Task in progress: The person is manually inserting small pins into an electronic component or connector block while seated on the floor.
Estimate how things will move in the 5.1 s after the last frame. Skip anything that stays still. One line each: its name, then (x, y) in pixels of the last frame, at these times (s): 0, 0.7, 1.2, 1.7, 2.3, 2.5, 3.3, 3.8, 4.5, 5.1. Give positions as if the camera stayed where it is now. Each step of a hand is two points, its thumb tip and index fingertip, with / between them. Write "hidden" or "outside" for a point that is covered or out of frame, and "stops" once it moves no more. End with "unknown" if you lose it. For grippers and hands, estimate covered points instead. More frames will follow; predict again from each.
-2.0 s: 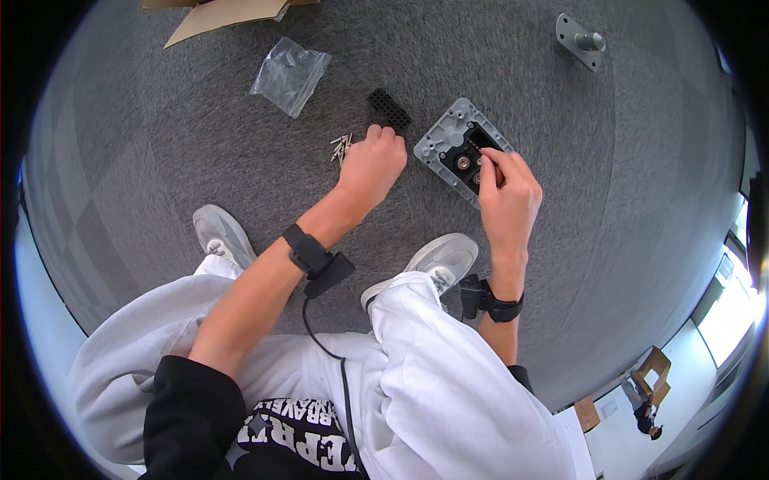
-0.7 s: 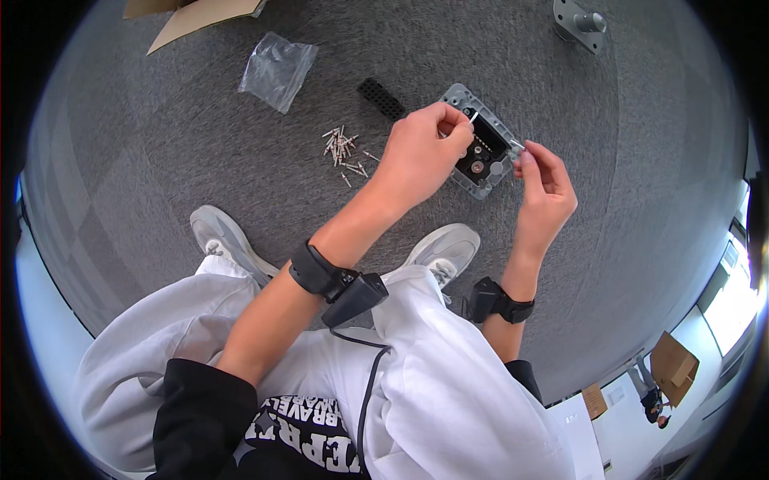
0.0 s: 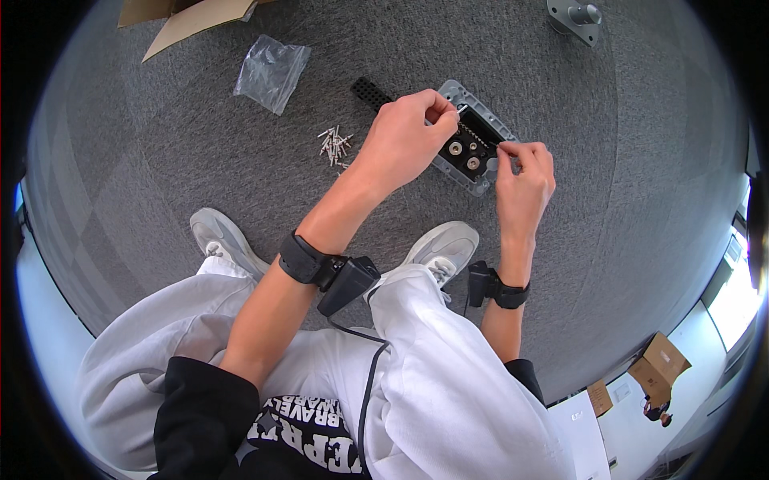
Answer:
small silver contact pin: (461, 109) (461, 112) (462, 112) (457, 110) (458, 110) (464, 125) (482, 158) (504, 159) (495, 142) hidden
left hand: (453, 112)/(447, 116) (450, 115)/(444, 119) (450, 114)/(442, 116) (447, 113)/(438, 116) (446, 114)/(440, 116) (453, 127)/(445, 129) (470, 158)/(472, 166) (467, 151)/(472, 160) (425, 109)/(437, 111) (358, 109)/(353, 106)
right hand: (503, 149)/(505, 145) (499, 149)/(501, 141) (504, 151)/(499, 140) (497, 152)/(501, 149) (497, 148)/(503, 142) (494, 154)/(501, 142) (473, 170)/(478, 159) (507, 162)/(511, 150) (500, 144)/(502, 134) (503, 150)/(506, 136)

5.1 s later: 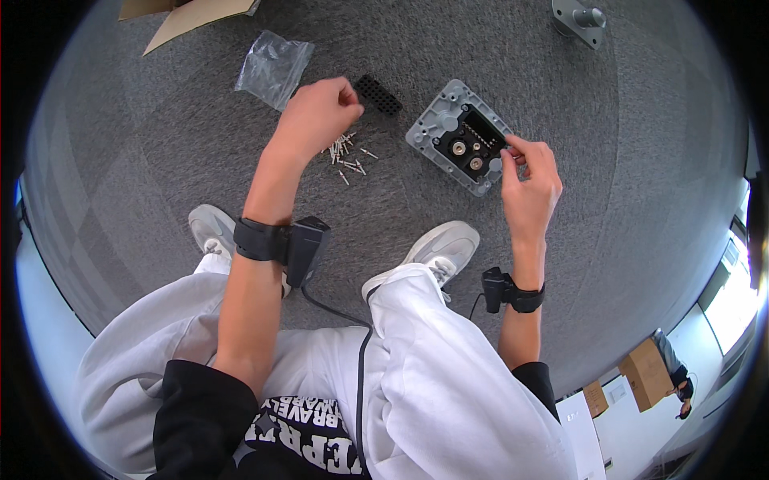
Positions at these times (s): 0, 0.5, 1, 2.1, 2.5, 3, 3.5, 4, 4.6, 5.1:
small silver contact pin: hidden hidden (434, 155) (494, 149) (497, 143) (493, 141) hidden hidden hidden hidden
left hand: (361, 107)/(355, 104) (346, 137)/(343, 129) (425, 159)/(410, 161) (418, 126)/(404, 133) (415, 123)/(401, 133) (413, 120)/(404, 132) (411, 119)/(400, 130) (407, 105)/(394, 117) (407, 109)/(393, 120) unknown
right hand: (507, 152)/(510, 137) (488, 141)/(488, 132) (435, 159)/(437, 151) (501, 148)/(504, 154) (504, 144)/(507, 149) (502, 141)/(504, 145) (497, 145)/(499, 143) (505, 143)/(506, 140) (504, 140)/(510, 138) (503, 146)/(511, 152)

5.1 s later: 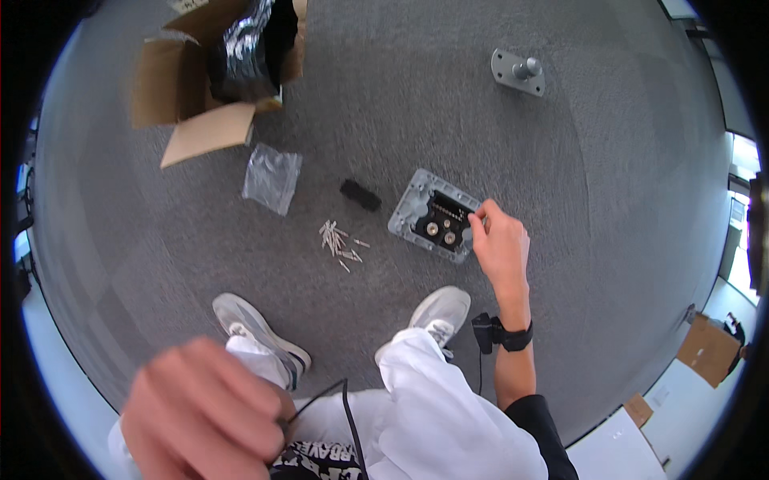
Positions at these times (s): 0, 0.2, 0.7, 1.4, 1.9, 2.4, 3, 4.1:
small silver contact pin: (362, 244) (362, 244) (362, 244) (362, 244) hidden hidden (373, 250) (457, 212)
right hand: (471, 212)/(480, 216) (467, 215)/(475, 219) (460, 222)/(467, 225) (440, 229)/(447, 231) (364, 259)/(361, 247) (361, 258)/(355, 248) (381, 251)/(378, 243) (465, 212)/(469, 208)

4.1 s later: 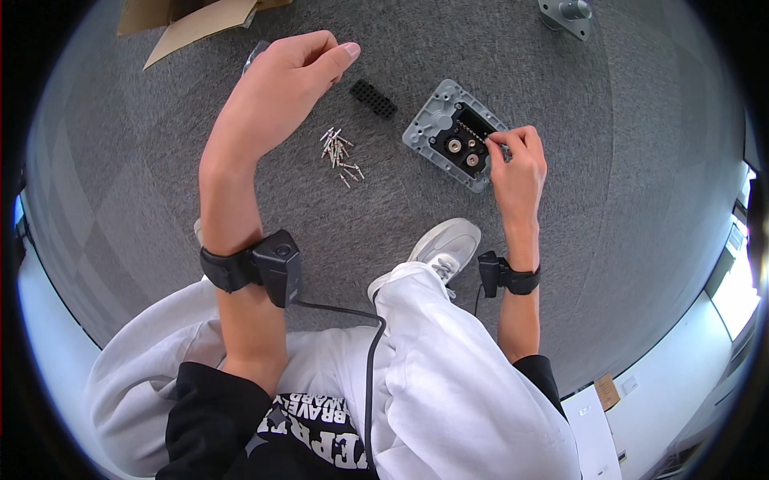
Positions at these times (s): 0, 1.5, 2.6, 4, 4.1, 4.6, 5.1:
left hand: (349, 45)/(315, 80) (409, 112)/(397, 128) (405, 98)/(402, 116) (313, 136)/(318, 125) (321, 138)/(324, 130) (355, 143)/(353, 139) (398, 151)/(398, 139)
right hand: (492, 141)/(497, 137) (469, 145)/(469, 133) (503, 136)/(509, 136) (475, 138)/(481, 136) (471, 135)/(476, 134) (442, 136)/(447, 134) (415, 148)/(422, 142)

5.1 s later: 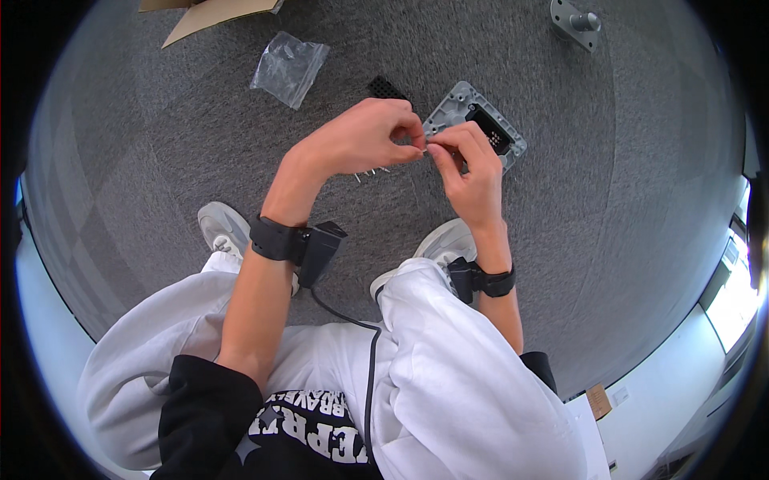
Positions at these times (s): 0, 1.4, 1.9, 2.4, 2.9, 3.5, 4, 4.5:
small silver contact pin: hidden (376, 142) (376, 155) (376, 169) (500, 133) (494, 135) hidden hidden
left hand: (412, 147)/(411, 135) (375, 97)/(362, 100) (383, 95)/(371, 98) (383, 94)/(376, 94) (385, 94)/(378, 95) (382, 94)/(379, 94) (383, 94)/(379, 94) (376, 92)/(371, 94)
right hand: (430, 145)/(437, 139) (428, 165)/(425, 157) (387, 162)/(380, 145) (383, 173)/(387, 163) (509, 139)/(510, 133) (500, 135)/(502, 133) (486, 137)/(490, 135) (369, 162)/(365, 156)

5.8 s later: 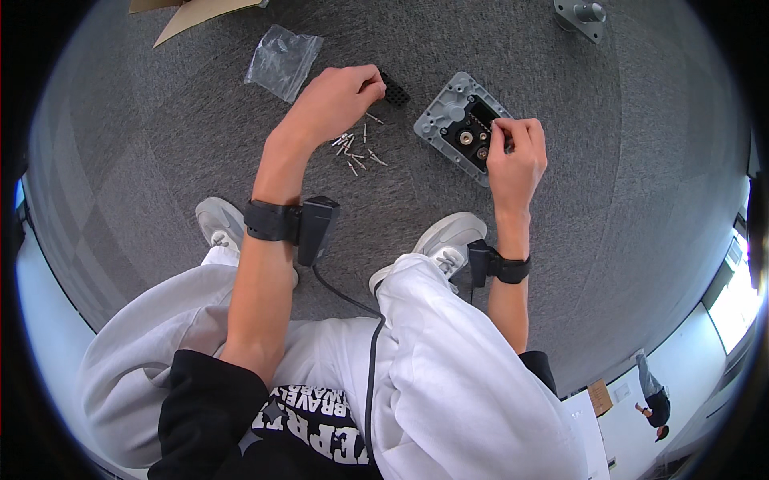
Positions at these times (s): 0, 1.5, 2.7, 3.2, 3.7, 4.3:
small silver contact pin: hidden hidden (416, 126) (424, 136) (462, 114) (489, 125)
left hand: (380, 85)/(379, 84) (371, 79)/(366, 81) (412, 121)/(402, 119) (422, 139)/(404, 137) (422, 113)/(410, 116) (408, 99)/(402, 99)
right hand: (497, 125)/(498, 123) (370, 165)/(369, 152) (411, 133)/(412, 126) (424, 134)/(424, 124) (475, 122)/(479, 120) (496, 124)/(501, 124)

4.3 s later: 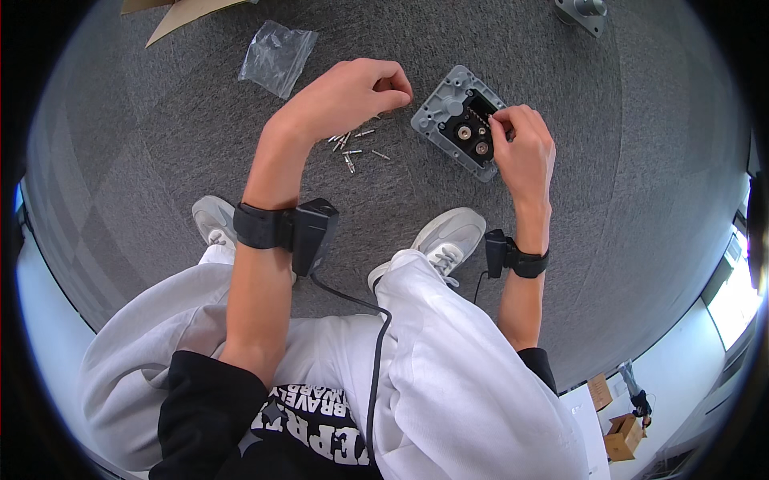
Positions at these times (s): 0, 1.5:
small silver contact pin: (381, 155) (362, 142)
left hand: (404, 94)/(399, 93) (389, 77)/(384, 79)
right hand: (496, 118)/(500, 119) (373, 148)/(369, 141)

